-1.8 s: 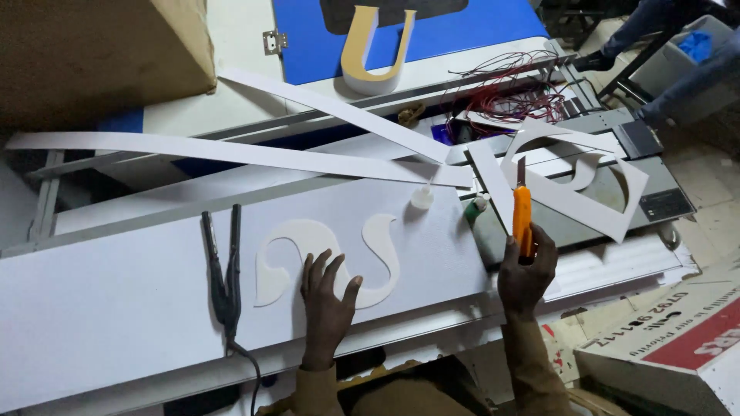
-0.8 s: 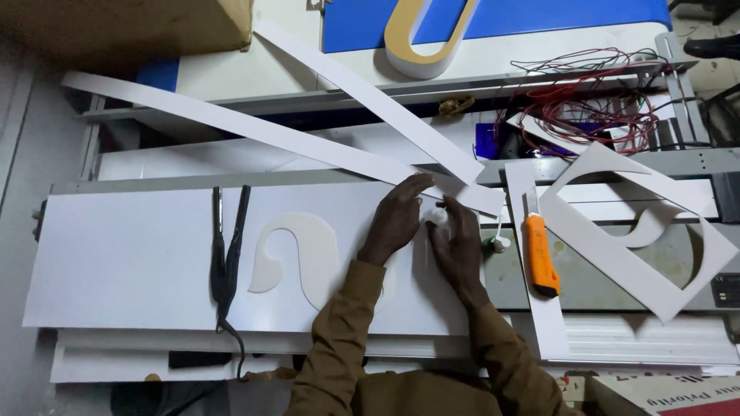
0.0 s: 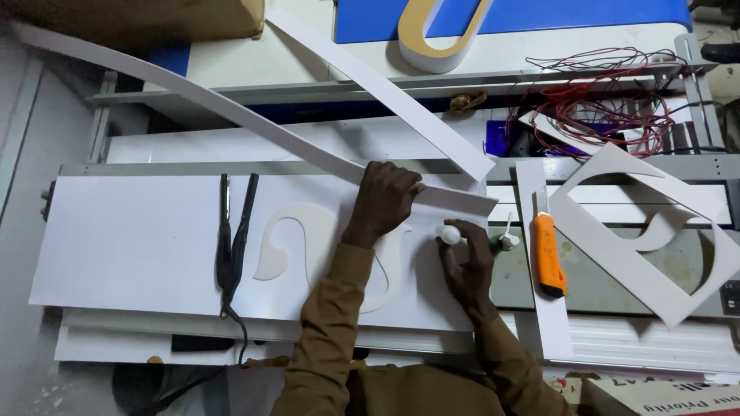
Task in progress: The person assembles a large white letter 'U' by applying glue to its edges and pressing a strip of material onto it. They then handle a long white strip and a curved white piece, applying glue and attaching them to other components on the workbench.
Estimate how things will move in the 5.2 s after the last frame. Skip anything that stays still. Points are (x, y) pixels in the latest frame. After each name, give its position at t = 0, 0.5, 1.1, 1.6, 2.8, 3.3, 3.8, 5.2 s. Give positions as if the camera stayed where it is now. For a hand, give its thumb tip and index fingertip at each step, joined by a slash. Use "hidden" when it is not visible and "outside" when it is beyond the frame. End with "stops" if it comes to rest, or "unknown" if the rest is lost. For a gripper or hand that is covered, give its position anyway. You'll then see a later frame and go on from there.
small white glue bottle: (449, 236) (450, 263) (450, 265) (463, 284) (438, 300) (436, 300) (432, 298) (433, 295)
long white plastic strip: (260, 125) (253, 144) (258, 151) (253, 172) (251, 167) (241, 163) (246, 163) (247, 163)
left hand: (427, 189)/(420, 181) (407, 204)/(406, 201) (413, 226)/(409, 206) (384, 238)/(382, 240) (365, 245)/(364, 219) (367, 251)/(389, 228) (365, 262)/(365, 217) (365, 240)/(353, 214)
right hand: (440, 237)/(450, 226) (440, 264)/(449, 254) (438, 267)/(445, 256) (439, 275)/(453, 266) (426, 297)/(431, 287) (429, 304)/(431, 291) (422, 300)/(427, 291) (421, 297)/(430, 286)

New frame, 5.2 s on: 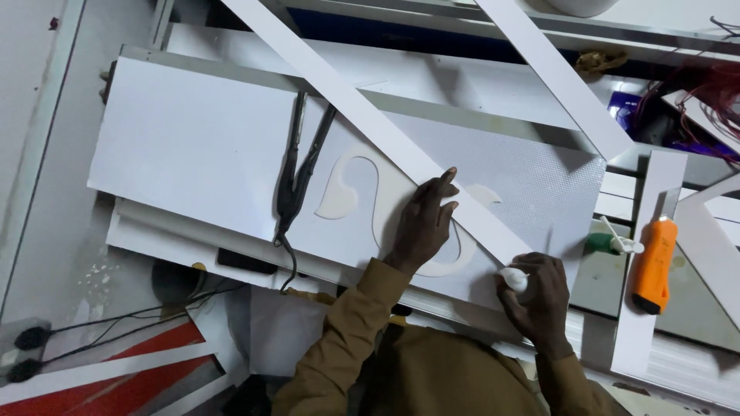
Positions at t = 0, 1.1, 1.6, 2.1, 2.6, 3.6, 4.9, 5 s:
small white glue bottle: (513, 278) (515, 272) (514, 271) (514, 270) (516, 270) (560, 257) stops
long white plastic strip: (330, 84) (336, 85) (340, 88) (343, 90) (343, 89) (347, 99) (302, 77) (311, 85)
white S-shaped letter cutout: (393, 208) (393, 208) (393, 208) (393, 208) (393, 208) (393, 208) (417, 193) (416, 195)
left hand: (451, 202)/(452, 171) (478, 250)/(509, 233) (460, 220)/(485, 201) (462, 214)/(485, 190) (466, 219)/(490, 186) (452, 240)/(469, 225) (396, 239)/(408, 222) (393, 238)/(408, 221)
right hand: (501, 277)/(516, 269) (501, 270)/(519, 274) (502, 268)/(516, 267) (503, 268)/(516, 269) (502, 269)/(517, 266) (535, 299)/(535, 295) (460, 272)/(492, 228) (475, 279)/(509, 243)

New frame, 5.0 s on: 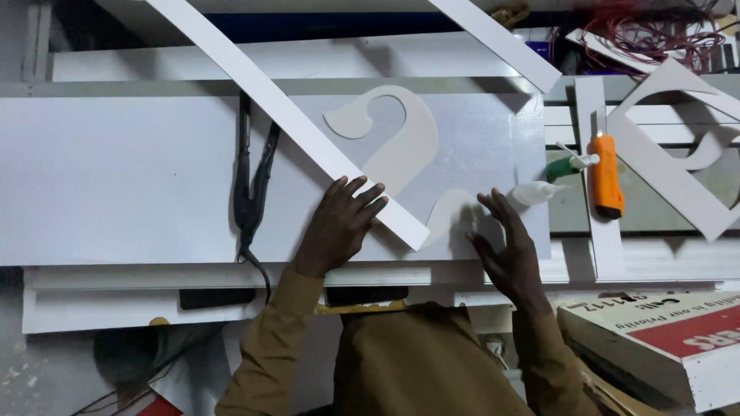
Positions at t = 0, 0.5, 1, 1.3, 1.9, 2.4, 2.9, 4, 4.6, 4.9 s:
long white plastic strip: (252, 81) (255, 84) (254, 84) (254, 71) (308, 49) (323, 56) (237, 91) (175, 242) (204, 217) (220, 210)
white S-shaped letter cutout: (395, 165) (401, 165) (412, 182) (413, 190) (412, 214) (416, 223) (415, 222) (421, 222) (424, 213) (439, 220)
left hand: (377, 222)/(387, 200) (390, 236)/(407, 203) (395, 227)/(396, 209) (394, 194)/(397, 182) (428, 162)/(463, 151) (490, 177)/(508, 176) (455, 199)/(455, 198) (429, 177)/(454, 161) (416, 147)/(445, 130) (405, 149)/(432, 137)
right hand: (469, 235)/(492, 189) (447, 236)/(449, 191) (440, 252)/(436, 228) (439, 211)/(432, 176) (441, 236)/(442, 212) (440, 236)/(450, 205) (471, 213)/(472, 195) (472, 182)/(476, 167) (464, 197)/(472, 171) (471, 191)/(456, 164)

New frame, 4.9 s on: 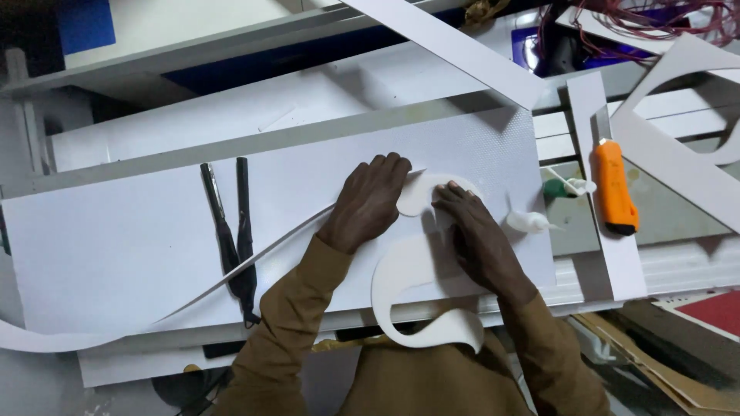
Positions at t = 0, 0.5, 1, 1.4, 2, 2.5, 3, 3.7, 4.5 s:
long white plastic strip: (197, 298) (192, 302) (214, 239) (232, 223) (245, 212) (184, 275) (86, 393) outside outside
white S-shaped letter cutout: (425, 259) (443, 266) (434, 250) (427, 245) (426, 239) (429, 256) (446, 266) stops
black hair straightener: (236, 247) (236, 247) (236, 247) (236, 247) (236, 247) (236, 247) (236, 247) (335, 290) (377, 301)
left hand: (379, 193)/(406, 175) (380, 218)/(396, 201) (382, 196)/(387, 198) (383, 179)/(387, 186) (386, 175)/(388, 181) (385, 189)/(388, 190) (402, 260)/(397, 276) outside (333, 399)/(353, 379)
right hand: (454, 228)/(433, 203) (444, 232)/(429, 219) (438, 218)/(433, 222) (439, 214)/(433, 222) (435, 210)/(434, 222) (442, 224)/(438, 227) (323, 297)/(292, 268) (294, 339)/(265, 330) (343, 346)/(331, 337)

